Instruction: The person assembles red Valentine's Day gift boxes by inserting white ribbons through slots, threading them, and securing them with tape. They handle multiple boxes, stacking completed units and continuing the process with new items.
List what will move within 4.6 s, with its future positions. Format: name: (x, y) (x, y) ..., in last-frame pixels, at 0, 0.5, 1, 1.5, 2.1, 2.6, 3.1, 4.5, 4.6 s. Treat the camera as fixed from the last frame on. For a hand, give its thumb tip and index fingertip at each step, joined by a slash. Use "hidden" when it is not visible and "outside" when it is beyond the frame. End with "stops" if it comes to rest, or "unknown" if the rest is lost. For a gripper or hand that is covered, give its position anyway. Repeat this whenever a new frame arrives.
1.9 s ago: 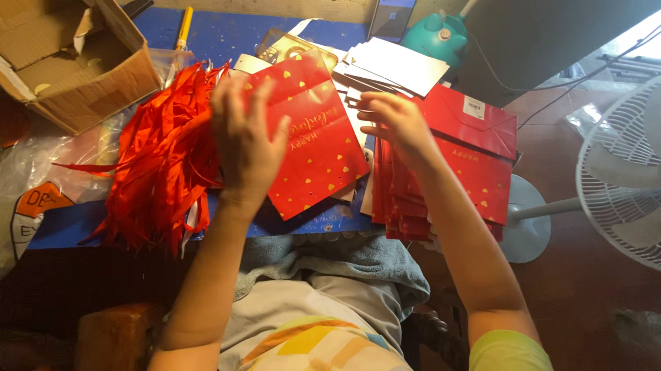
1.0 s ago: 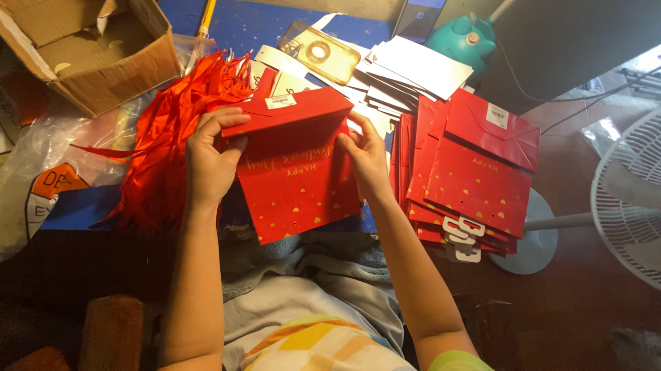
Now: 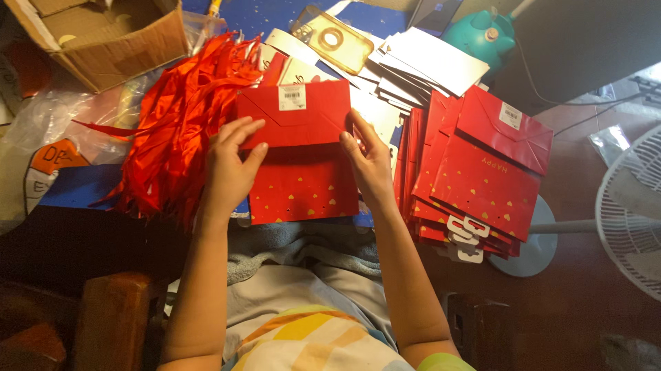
red gift bag with gold hearts: (299, 153) (399, 137) (477, 188) (489, 187) stops
white 'Packed with Love' gift bag: (362, 108) (362, 108) (362, 108) (318, 125) (300, 122) (298, 119) (300, 122) (294, 135) (293, 135)
white ribbon: hidden hidden (366, 148) (368, 144) (340, 155) (341, 155) hidden hidden hidden
left hand: (265, 144)/(262, 122) (352, 154)/(361, 127) (441, 202)/(452, 172) (368, 167)/(366, 137) (340, 185)/(332, 143) (347, 183)/(338, 145) (345, 143)/(339, 150) (342, 146)/(334, 149) (341, 148)/(333, 154)
right hand: (343, 136)/(351, 111) (454, 156)/(472, 123) (483, 182)/(506, 169) (468, 186)/(468, 161) (367, 198)/(367, 175) (362, 175)/(372, 145) (369, 167)/(376, 144) (349, 148)/(355, 133) (348, 148)/(354, 132)

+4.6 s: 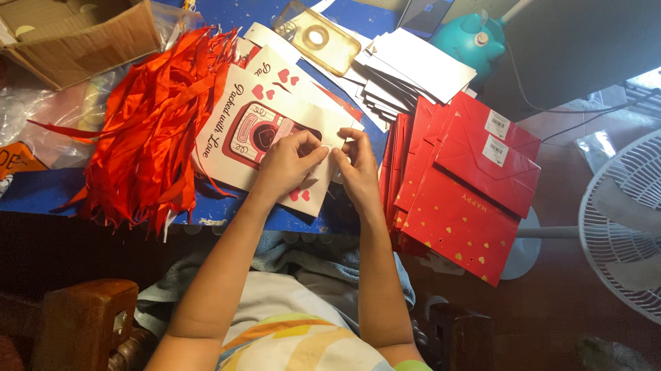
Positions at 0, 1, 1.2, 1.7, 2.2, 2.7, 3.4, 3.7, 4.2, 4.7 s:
white ribbon: hidden (322, 143) (308, 139) (314, 135) (286, 132) (305, 123) (298, 118) (296, 117) (287, 125) (288, 126)
left hand: (326, 151)/(318, 156) (337, 146)/(326, 142) (328, 138)/(321, 140) (336, 151)/(325, 130) (316, 133)/(317, 135) (333, 146)/(325, 142) (326, 146)/(324, 145) (327, 145)/(325, 142) (319, 138)/(320, 136) (320, 141)/(320, 137)
right hand: (334, 151)/(341, 134) (342, 150)/(340, 135) (351, 149)/(340, 135) (351, 154)/(339, 136) (351, 151)/(337, 140) (344, 153)/(335, 143) (331, 151)/(334, 141) (335, 151)/(337, 141) (337, 149)/(334, 145) (335, 151)/(335, 148)

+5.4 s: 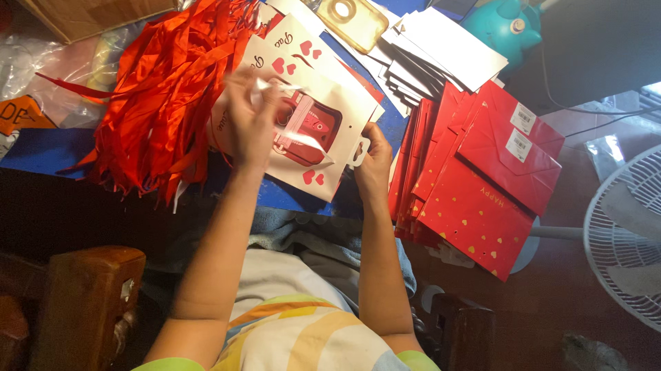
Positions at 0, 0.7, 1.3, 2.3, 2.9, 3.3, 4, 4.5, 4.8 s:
white ribbon: (284, 126) (256, 105) (255, 113) (257, 114) (258, 113) (273, 115) (275, 114) (273, 116) (255, 114)
left hand: (278, 81)/(264, 69) (334, 164)/(325, 150) (319, 139)/(316, 138) (324, 149)/(322, 146) (324, 150)/(322, 145) stops
right hand: (349, 137)/(350, 127) (348, 152)/(350, 132) (341, 161)/(339, 144) (341, 165)/(341, 159) (339, 160)/(338, 144) (341, 167)/(340, 157) (337, 160)/(336, 145) (341, 164)/(341, 156) (337, 163)/(340, 148)

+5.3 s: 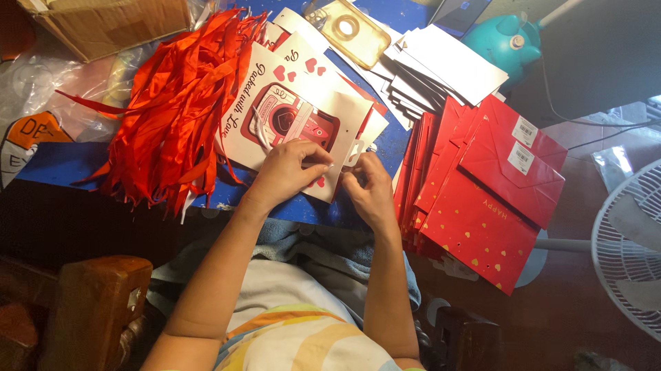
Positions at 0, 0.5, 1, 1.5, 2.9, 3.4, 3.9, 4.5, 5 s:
white ribbon: (260, 128) (260, 126) (263, 135) (267, 141) (329, 164) (327, 164) (344, 171) (343, 170) (327, 165)
left hand: (326, 169)/(330, 159) (327, 169)/(327, 159) (328, 170)/(327, 161) (331, 169)/(327, 160) (328, 166)/(318, 161) (326, 168)/(313, 164) stops

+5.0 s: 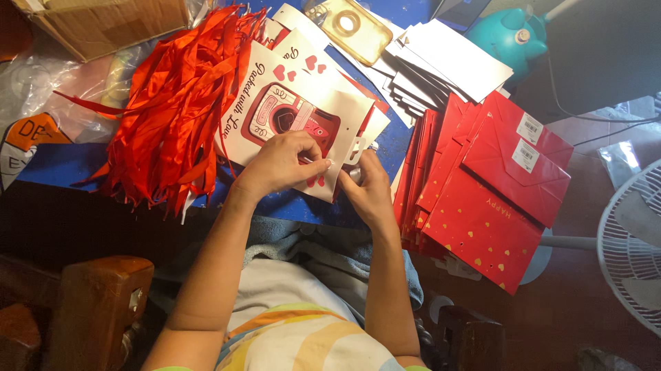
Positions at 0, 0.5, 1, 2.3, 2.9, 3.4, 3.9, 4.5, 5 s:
white ribbon: (328, 163) (331, 163) (328, 162) (332, 163) (334, 164) (357, 198) (362, 191) (157, 113) (194, 147)
left hand: (326, 166)/(314, 164) (328, 155)/(321, 158) (322, 151)/(323, 152) (331, 165)/(330, 164) (331, 163)/(326, 162) (334, 160)/(331, 156) (372, 211)/(376, 183) (208, 159)/(217, 147) (240, 152)/(191, 105)
right hand: (340, 172)/(344, 158) (341, 175)/(342, 161) (340, 170)/(340, 157) (341, 169)/(341, 154) (344, 172)/(344, 158) (360, 174)/(361, 174) (379, 173)/(401, 151) (354, 45)/(359, 2) (282, 119)/(271, 77)

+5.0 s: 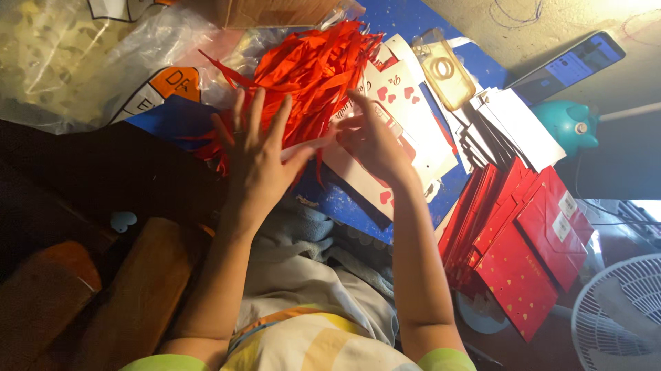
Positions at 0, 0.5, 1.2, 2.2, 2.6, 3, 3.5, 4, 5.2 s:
white 'Packed with Love' gift bag: (390, 142) (390, 142) (363, 140) (380, 140) (380, 140) (372, 138) (379, 156) (390, 153) (368, 142)
white ribbon: (313, 143) (328, 134) (352, 120) stops
red ribbon: hidden hidden (372, 126) (325, 89) (325, 88) hidden hidden hidden hidden
left hand: (309, 152)/(287, 96) (286, 117)/(293, 78) (363, 199)/(378, 170) (280, 105)/(273, 101) (309, 142)/(320, 126) (355, 205)/(377, 173) (388, 191)/(406, 188) (394, 187)/(407, 179) (401, 183)/(389, 179)
right hand: (346, 131)/(349, 91) (311, 63)/(306, 31) (420, 167)/(422, 149) (361, 77)/(365, 51) (348, 127)/(355, 101) (411, 185)/(421, 168) (425, 196)/(429, 175) (419, 182)/(417, 170) (426, 190)/(443, 174)

